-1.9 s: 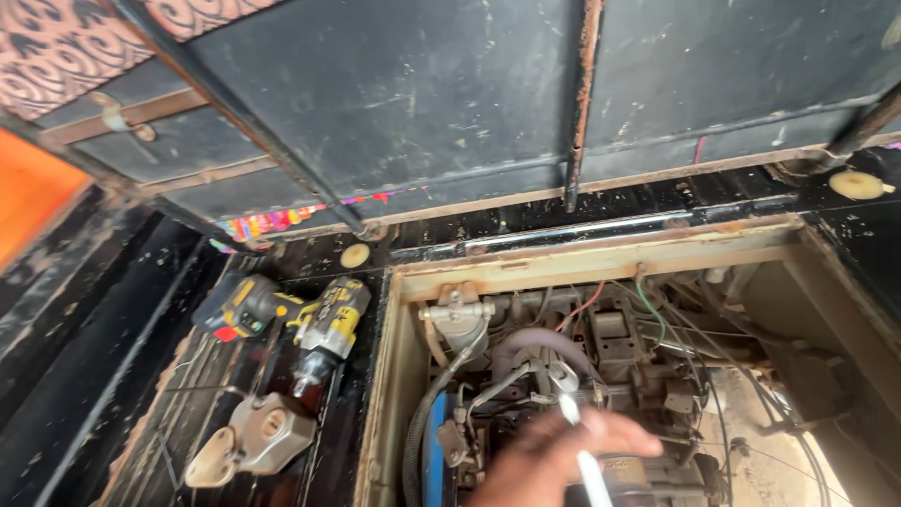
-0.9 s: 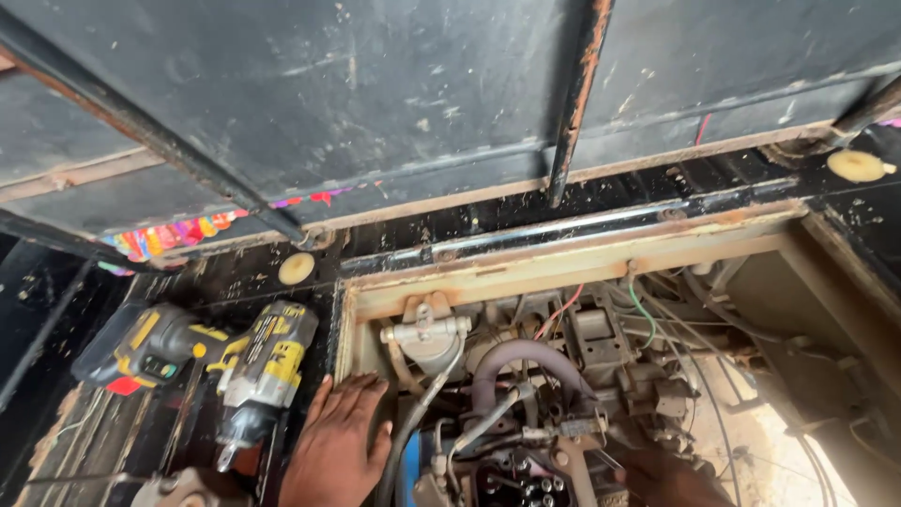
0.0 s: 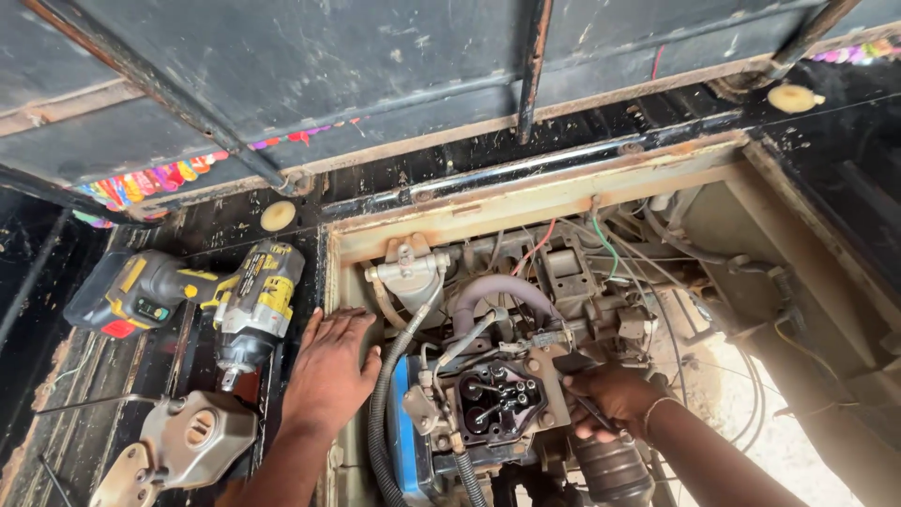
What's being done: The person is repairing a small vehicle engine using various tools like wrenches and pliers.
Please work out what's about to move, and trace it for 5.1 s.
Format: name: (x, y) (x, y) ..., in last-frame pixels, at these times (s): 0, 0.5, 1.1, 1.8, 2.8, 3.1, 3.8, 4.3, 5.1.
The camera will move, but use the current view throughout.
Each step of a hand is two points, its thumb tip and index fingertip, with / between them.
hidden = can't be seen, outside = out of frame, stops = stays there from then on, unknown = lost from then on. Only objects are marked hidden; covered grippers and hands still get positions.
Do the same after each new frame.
silver wrench: (591, 410) hidden hidden (592, 333) (449, 362) (493, 264) (519, 282) (517, 284) (522, 296)
left hand: (373, 346)/(367, 314) (377, 344)/(373, 311) (383, 347)/(380, 314) (382, 340)/(378, 304) (418, 350)/(397, 360) (481, 297)/(458, 310) (522, 296)/(489, 296) (519, 297)/(484, 298) (527, 303)/(495, 308)
right hand: (566, 377)/(568, 399) (588, 420)/(599, 413) (591, 421)/(597, 428) (616, 328)/(626, 332) (494, 358)/(488, 357) (581, 337)/(569, 311) (537, 332)/(523, 320) (533, 343)/(516, 323) (555, 305)/(539, 308)

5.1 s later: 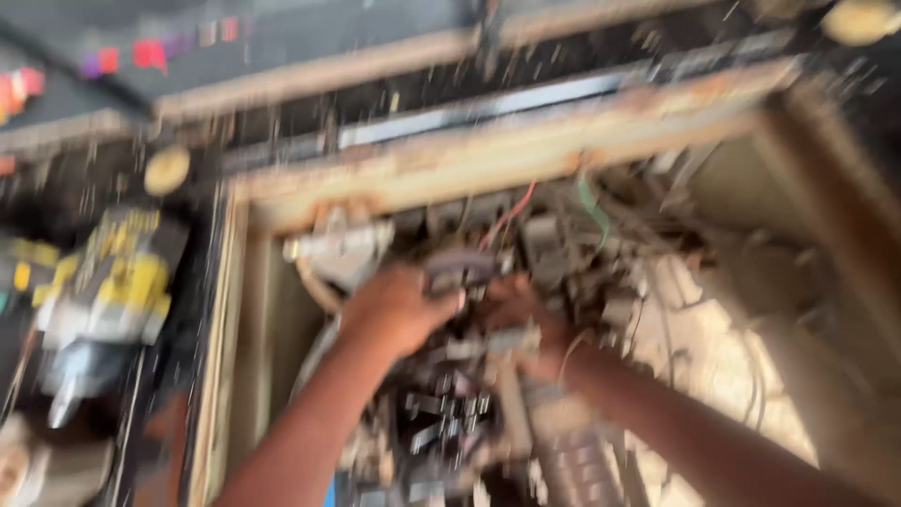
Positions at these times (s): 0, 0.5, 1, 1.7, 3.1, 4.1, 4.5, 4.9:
silver wrench: (458, 289) (446, 284) (445, 284) (452, 280) (442, 280) (483, 213) (485, 218) (486, 222)
left hand: (462, 302)/(421, 303) (449, 299)/(407, 310) (451, 299)/(408, 301) (456, 297)/(415, 295) (452, 293)/(414, 294) (482, 233)/(439, 259) (484, 240)/(436, 267) (486, 245)/(429, 278)
right hand: (512, 290)/(493, 291) (470, 350)/(465, 311) (481, 358)/(468, 325) (473, 329)/(460, 303) (481, 343)/(465, 337) (511, 277)/(509, 233) (561, 248)/(552, 251) (512, 283)/(522, 271)

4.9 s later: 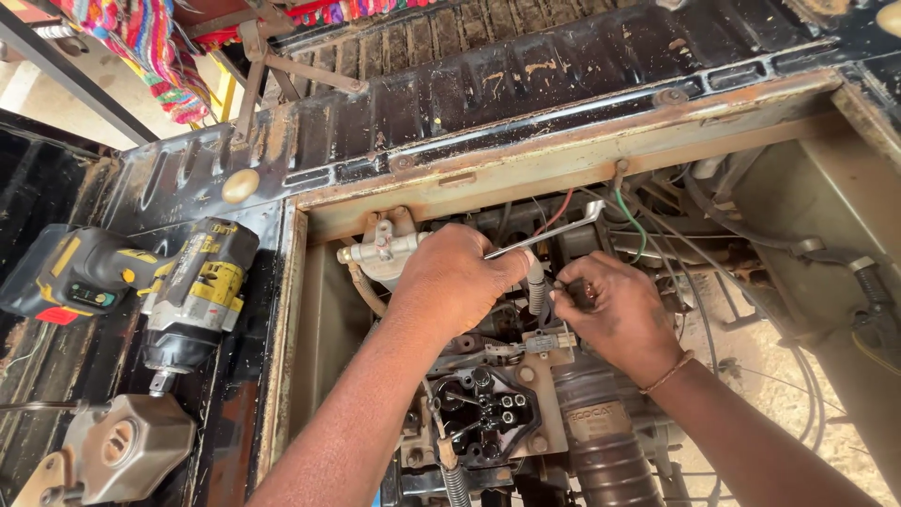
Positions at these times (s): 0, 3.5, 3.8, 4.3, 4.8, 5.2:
silver wrench: (529, 242) hidden hidden hidden (594, 415) (569, 293)
large round metal basin: hidden outside outside (586, 32) stops
right hand: (554, 297)/(564, 286) outside outside (732, 339)/(710, 295) (666, 388)/(653, 355) (588, 300)/(581, 287)

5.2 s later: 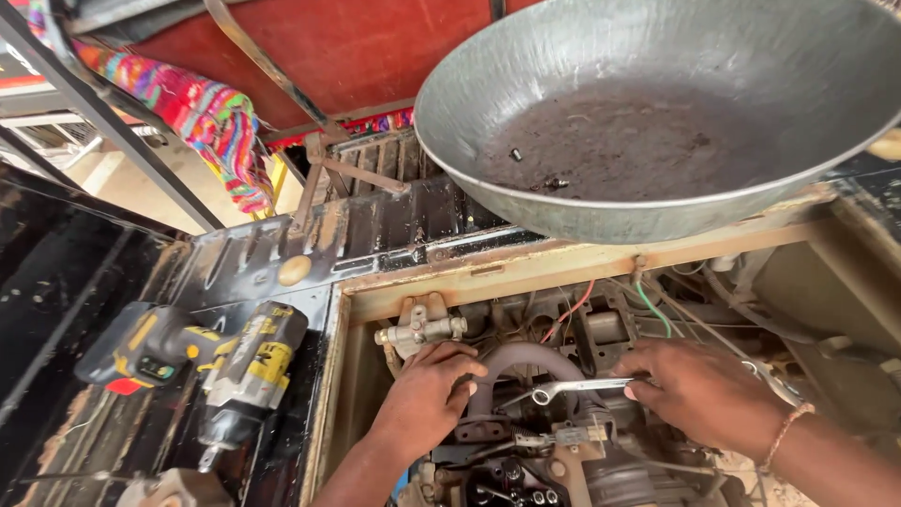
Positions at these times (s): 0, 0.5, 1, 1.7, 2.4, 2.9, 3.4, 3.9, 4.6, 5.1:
silver wrench: (605, 384) hidden hidden (536, 384) (519, 387) hidden hidden hidden (504, 382) (505, 385)
left hand: (469, 387)/(480, 373) (377, 465)/(373, 409) (364, 447)/(366, 401) (468, 421)/(479, 401) (497, 394)/(499, 392) (493, 364)/(489, 321) (490, 362)/(478, 323) (493, 366)/(495, 340) (503, 382)/(505, 384) (490, 383)/(506, 362)

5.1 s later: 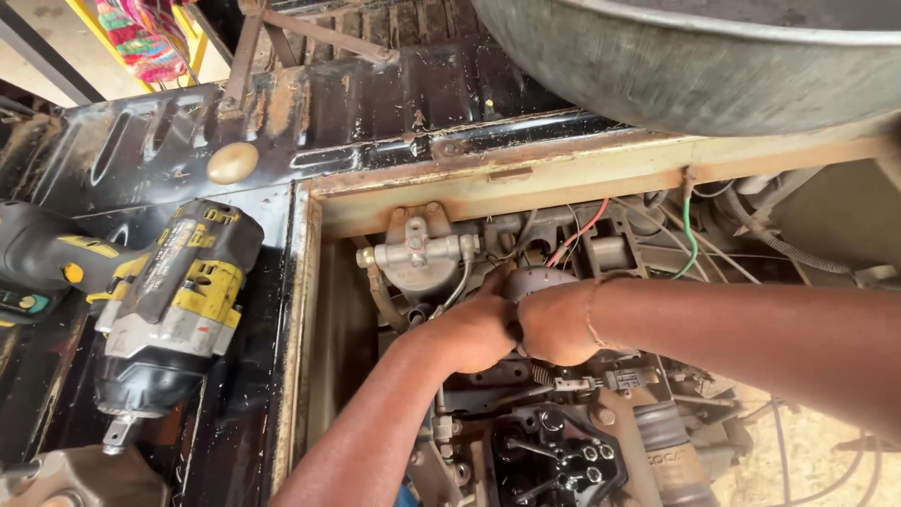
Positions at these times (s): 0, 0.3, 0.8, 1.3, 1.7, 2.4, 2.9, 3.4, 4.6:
silver wrench: (539, 340) (538, 342) (536, 344) (561, 339) (559, 331) (557, 318) hidden hidden (537, 330)
left hand: (512, 336)/(528, 307) (508, 335)/(525, 324) (522, 330)/(511, 341) (520, 330)/(513, 337) (519, 325)/(517, 278) (519, 332)/(516, 333) (512, 330)/(511, 335) (517, 329)/(515, 331) (523, 325)/(519, 326)
right hand: (550, 354)/(560, 352) (526, 356)/(560, 352) (541, 352)/(563, 364) (566, 346)/(615, 357) (540, 344)/(554, 339) (565, 324)/(618, 323) (559, 346)/(560, 335) (535, 341)/(545, 320) (557, 334)/(583, 337)

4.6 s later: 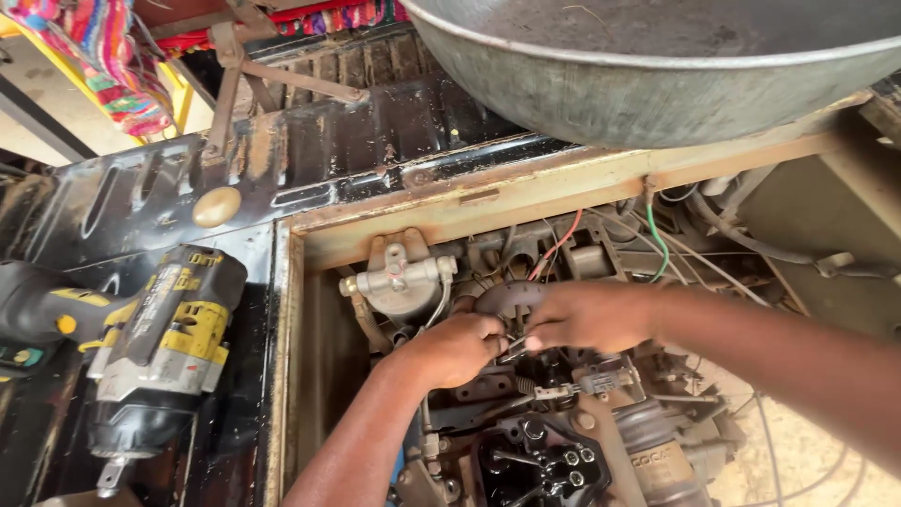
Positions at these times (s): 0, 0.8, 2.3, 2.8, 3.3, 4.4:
silver wrench: (518, 348) hidden hidden (537, 330) (539, 350) (546, 353)
right hand: (537, 351)/(562, 351) (526, 343)/(542, 342) (533, 340)/(523, 337) (559, 328)/(563, 328) (568, 344)/(560, 349) (572, 345)/(561, 348)

